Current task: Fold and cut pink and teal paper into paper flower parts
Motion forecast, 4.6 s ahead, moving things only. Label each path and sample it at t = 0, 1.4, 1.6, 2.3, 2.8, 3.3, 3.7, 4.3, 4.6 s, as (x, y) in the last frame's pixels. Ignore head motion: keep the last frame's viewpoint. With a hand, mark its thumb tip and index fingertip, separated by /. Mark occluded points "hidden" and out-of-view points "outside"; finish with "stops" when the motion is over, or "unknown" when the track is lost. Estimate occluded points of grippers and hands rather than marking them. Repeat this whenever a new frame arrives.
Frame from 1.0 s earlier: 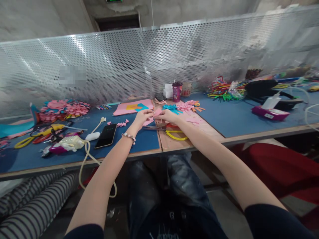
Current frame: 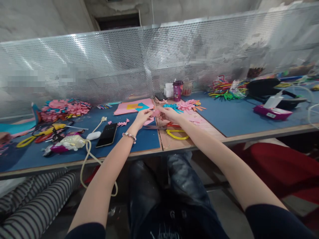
right hand: (157, 108)/(158, 113) (156, 114)/(153, 112) (156, 116)/(152, 111) (155, 113)/(156, 114) (154, 114)/(156, 113) (158, 111)/(157, 113) (158, 111)/(158, 113) (159, 109)/(159, 113) (156, 107)/(160, 115)

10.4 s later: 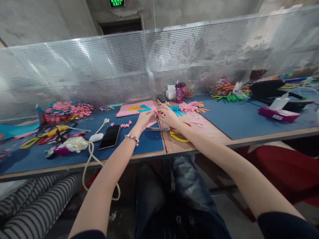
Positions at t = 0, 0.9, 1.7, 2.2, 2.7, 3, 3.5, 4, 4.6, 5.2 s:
left hand: (157, 111)/(156, 114) (158, 114)/(159, 113) (163, 117)/(159, 114) (163, 117)/(159, 116) (158, 113)/(154, 112) (160, 114)/(157, 113) (158, 114)/(157, 112) (157, 112)/(155, 113) stops
right hand: (158, 114)/(156, 114) (160, 112)/(159, 111) (159, 113)/(159, 115) (160, 113)/(162, 117) (158, 112)/(156, 112) (160, 113)/(159, 113) (159, 112)/(157, 113) (159, 112)/(157, 113) (157, 116)/(155, 115) (160, 109)/(159, 110)

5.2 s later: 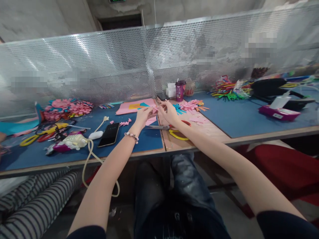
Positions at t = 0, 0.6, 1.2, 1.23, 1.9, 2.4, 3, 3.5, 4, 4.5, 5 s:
right hand: (159, 107)/(158, 108) (157, 109)/(160, 114) (157, 110)/(158, 113) (157, 110)/(158, 113) (157, 110)/(160, 115) (157, 111)/(160, 116) (158, 114)/(158, 113) (158, 112)/(157, 112) stops

